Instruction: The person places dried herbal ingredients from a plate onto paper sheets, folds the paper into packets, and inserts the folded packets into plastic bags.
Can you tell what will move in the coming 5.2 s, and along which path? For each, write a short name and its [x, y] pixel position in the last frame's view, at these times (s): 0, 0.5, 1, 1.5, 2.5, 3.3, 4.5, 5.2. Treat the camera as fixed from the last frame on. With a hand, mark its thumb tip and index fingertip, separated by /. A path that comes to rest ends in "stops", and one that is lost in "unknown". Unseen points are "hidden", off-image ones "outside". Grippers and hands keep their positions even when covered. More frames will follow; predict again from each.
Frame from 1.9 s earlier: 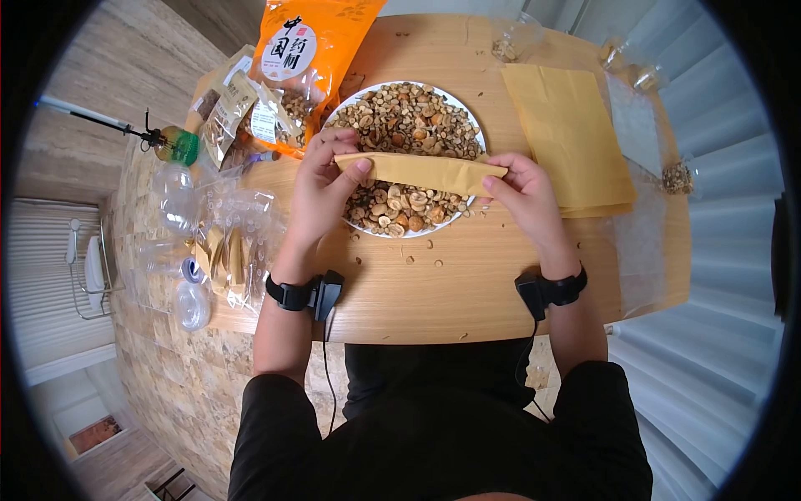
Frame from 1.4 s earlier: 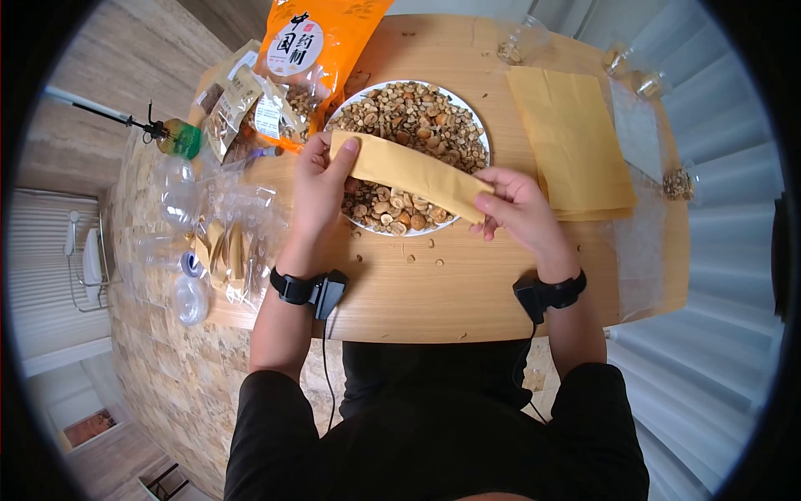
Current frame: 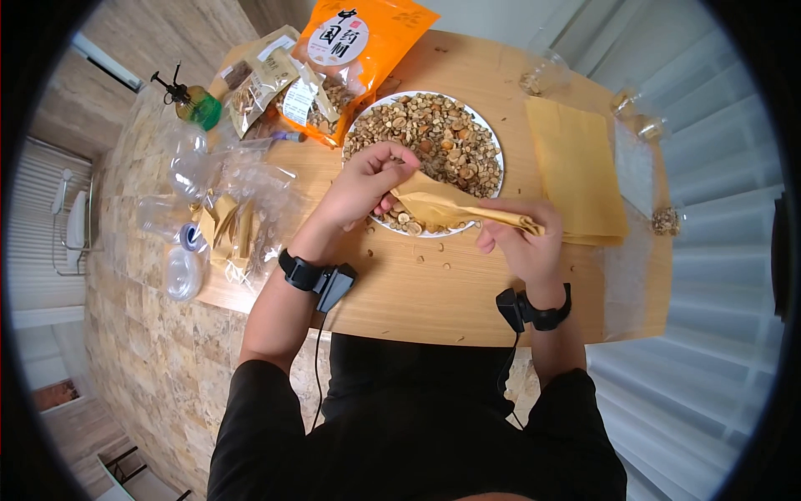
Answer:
folded yellow paper packet: [457, 207] [497, 177] [496, 177] [507, 180] [470, 171] [445, 199] [462, 200] [450, 209]
left hand: [409, 166]/[413, 166] [424, 182]/[432, 198] [463, 203]/[452, 219] [451, 219]/[474, 186] [450, 192]/[442, 170] [447, 188]/[451, 170] [447, 193]/[455, 193] [443, 187]/[435, 202]
right hand: [481, 229]/[473, 210] [530, 171]/[518, 164] [525, 167]/[509, 162] [519, 168]/[507, 168] [456, 220]/[448, 183] [446, 231]/[440, 226] [465, 203]/[455, 207] [453, 223]/[450, 223]

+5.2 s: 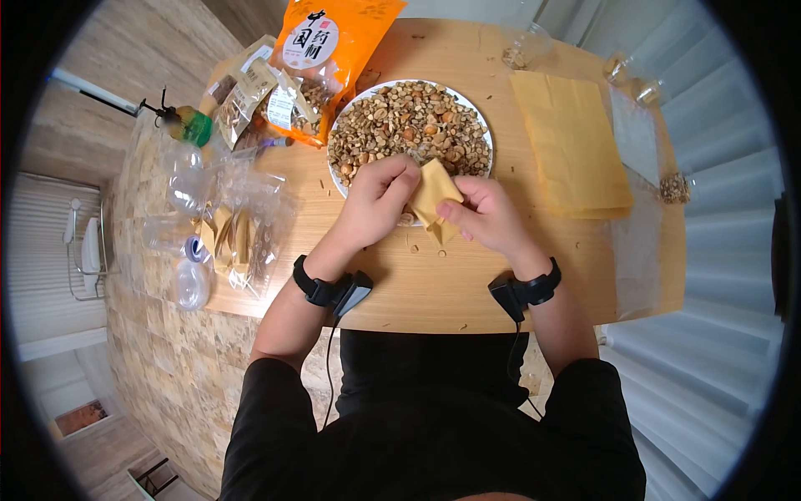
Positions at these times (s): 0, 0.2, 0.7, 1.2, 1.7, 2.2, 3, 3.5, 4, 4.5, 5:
folded yellow paper packet: [433, 194] [431, 213] [442, 170] [443, 168] [448, 164] [442, 169] [418, 169] [421, 172] [435, 177] [384, 148] [410, 105]
clear printed plastic bag: [638, 247] [638, 247] [638, 247] [638, 247] [638, 247] [638, 247] [642, 253] [637, 245] [712, 204] [599, 96] [521, 27]
left hand: [422, 172]/[417, 189] [427, 178]/[419, 194] [429, 176]/[432, 179] [437, 185]/[441, 198] [451, 201]/[447, 220] [435, 179]/[439, 178] [417, 162]/[423, 147] [420, 167]/[425, 146] [427, 169]/[436, 144] [374, 180]/[417, 109] [417, 125]/[412, 73]
right hand: [437, 208]/[436, 209] [432, 217]/[432, 217] [458, 176]/[451, 187] [461, 174]/[454, 186] [465, 169]/[460, 181] [455, 178]/[452, 186] [647, 228]/[663, 218] [673, 236]/[673, 240] [737, 236]/[726, 234] [672, 129]/[644, 121] [649, 93]/[591, 50]

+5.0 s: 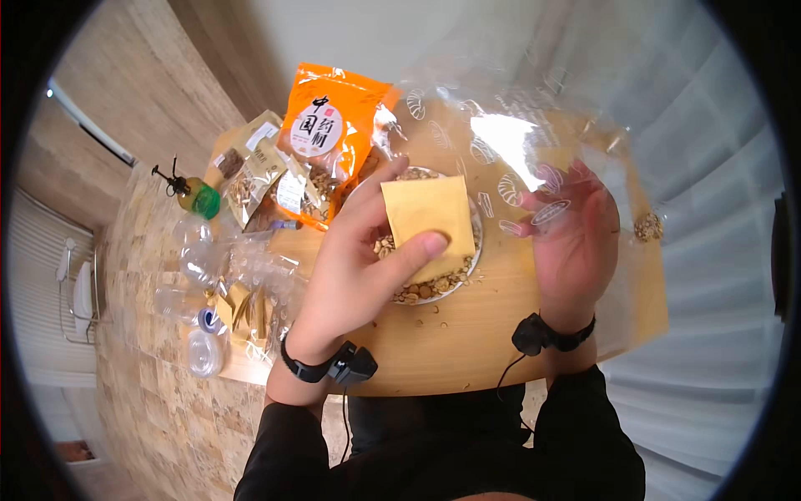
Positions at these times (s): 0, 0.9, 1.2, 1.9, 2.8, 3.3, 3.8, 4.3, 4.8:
folded yellow paper packet: [429, 225] [418, 347] [416, 365] [450, 307] [446, 317] [396, 231] [410, 234] [441, 251] [431, 237]
clear printed plastic bag: [513, 163] [454, 277] [451, 313] [478, 295] [465, 315] [439, 302] [440, 313] [453, 305] [462, 306]
left hand: [436, 244]/[428, 196] [407, 355]/[401, 322] [402, 382]/[400, 346] [455, 337]/[432, 292] [447, 341]/[434, 299] [425, 282]/[387, 221] [434, 261]/[398, 219] [431, 267]/[422, 221] [423, 243]/[411, 206]
right hand: [607, 195]/[564, 169] [485, 290]/[461, 267] [468, 313]/[444, 302] [508, 260]/[490, 206] [494, 291]/[468, 262] [485, 287]/[490, 277] [486, 284]/[490, 277] [488, 270]/[492, 264] [491, 271]/[488, 264]

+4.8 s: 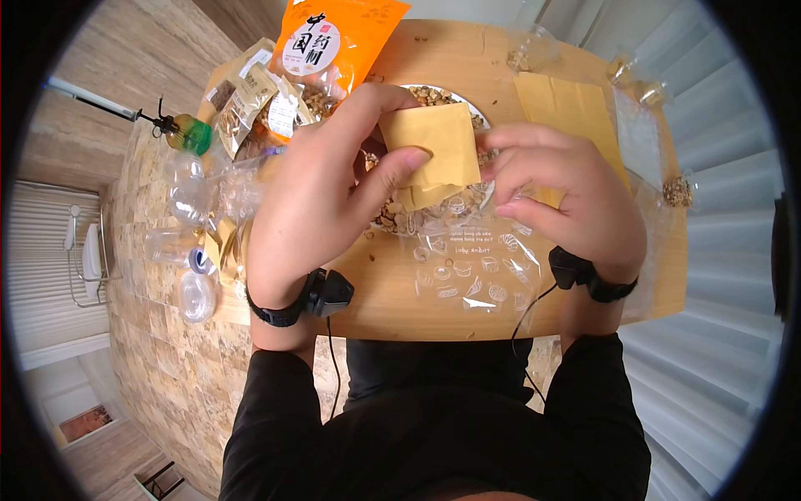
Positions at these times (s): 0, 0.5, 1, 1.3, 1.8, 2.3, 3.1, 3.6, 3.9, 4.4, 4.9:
folded yellow paper packet: [432, 150] [388, 93] [435, 144] [437, 162] [444, 144] [448, 160] [469, 159] [501, 174] [511, 191] [456, 198] [447, 196]
clear printed plastic bag: [469, 244] [459, 215] [456, 227] [461, 235] [475, 172] [477, 159] [497, 126] [528, 127] [505, 142] [470, 162] [456, 171]
left hand: [420, 158]/[405, 110] [356, 105]/[323, 61] [421, 147]/[404, 106] [417, 150]/[412, 118] [442, 173]/[425, 120] [384, 140]/[396, 118] [435, 158]/[419, 94] [477, 214]/[438, 66] [439, 157]/[404, 44] [340, 109]/[366, 93] [379, 118]/[350, 94]
right hand: [509, 202]/[506, 193] [509, 192]/[505, 186] [511, 189]/[512, 186] [508, 180]/[512, 173] [520, 141]/[511, 118] [552, 112]/[541, 75] [623, 99]/[601, 72] [642, 99]/[621, 73] [624, 111]/[607, 89] [603, 125]/[577, 112] [579, 159]/[568, 145]

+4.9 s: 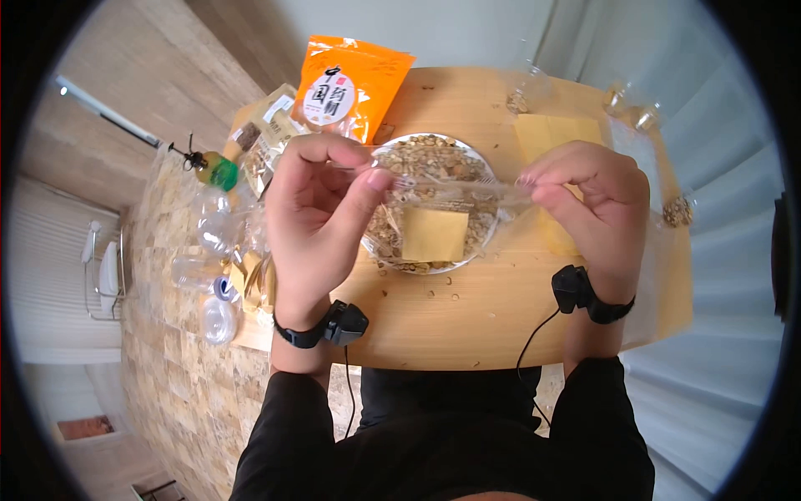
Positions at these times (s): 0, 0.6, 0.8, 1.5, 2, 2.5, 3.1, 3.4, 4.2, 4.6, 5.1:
folded yellow paper packet: [434, 235] [416, 342] [296, 311] [260, 282] [242, 282] stops
clear printed plastic bag: [441, 215] [423, 304] [290, 279] [267, 264] [266, 272] stops
flat yellow paper sheet: [561, 157] [561, 157] [561, 157] [561, 157] [561, 157] [593, 192] [600, 231] [532, 279] [537, 221] [532, 226] [528, 227]
left hand: [381, 176]/[358, 158] [402, 337]/[403, 302] [267, 308]/[261, 285] [249, 267]/[248, 254] [240, 294]/[236, 277] [370, 322]/[375, 319] [427, 344]/[453, 324] [475, 307]/[488, 297] [384, 203]/[389, 190] [406, 192]/[414, 174] [411, 185]/[412, 179]
right hand: [545, 197]/[532, 187] [456, 300]/[443, 294] [429, 332]/[397, 289] [569, 323]/[565, 301] [619, 223]/[632, 218] [643, 218]/[644, 227] [665, 298]/[663, 299] [622, 346]/[606, 337] [589, 313]/[567, 307] [582, 302]/[561, 297] [578, 296]/[556, 291]

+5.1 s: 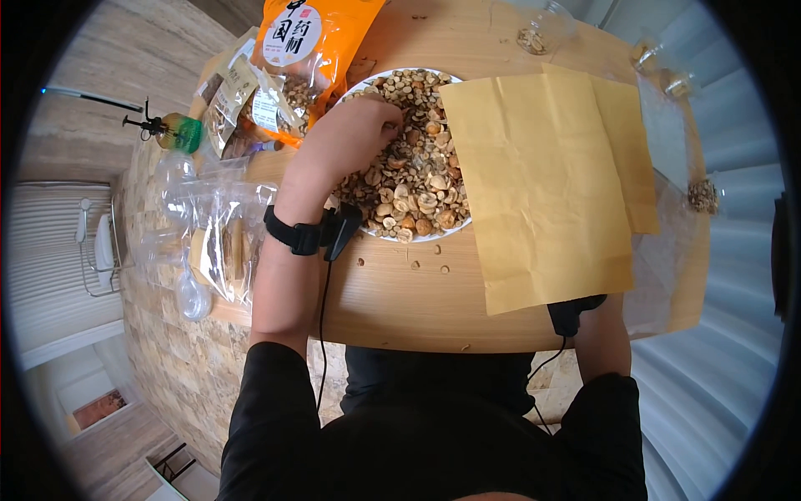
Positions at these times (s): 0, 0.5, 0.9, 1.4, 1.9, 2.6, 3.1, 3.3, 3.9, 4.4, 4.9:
flat yellow paper sheet: [541, 190] [528, 201] [505, 215] [506, 206] [502, 208] [537, 185] [539, 186] [538, 187] [534, 189] [519, 197] [511, 198]
pinch of dried herb pieces: [403, 123] [478, 152] [526, 213] [502, 189] [518, 183] [544, 174] [546, 173] [545, 174] [541, 175] [517, 184] [517, 187]
pinch of dried herb pieces: hidden hidden hidden hidden hidden hidden hidden hidden [413, 128] [493, 158] [496, 207]
left hand: [391, 132]/[393, 124] [475, 158]/[479, 145] [512, 214]/[523, 201] [514, 291]/[527, 282] [511, 244]/[524, 231] [372, 143]/[378, 127] [401, 135]/[406, 120] [407, 150]/[415, 123] [410, 135]/[412, 121] [485, 165]/[490, 149] [507, 181]/[522, 171]
right hand: [591, 277]/[565, 267] [607, 297]/[582, 283] [604, 306]/[578, 291] [602, 301]/[575, 286] [556, 236]/[520, 230] [532, 211]/[491, 208] [530, 204]/[487, 202] [528, 201]/[483, 198] [523, 187]/[476, 185] [557, 193]/[511, 184] [579, 198]/[532, 183]

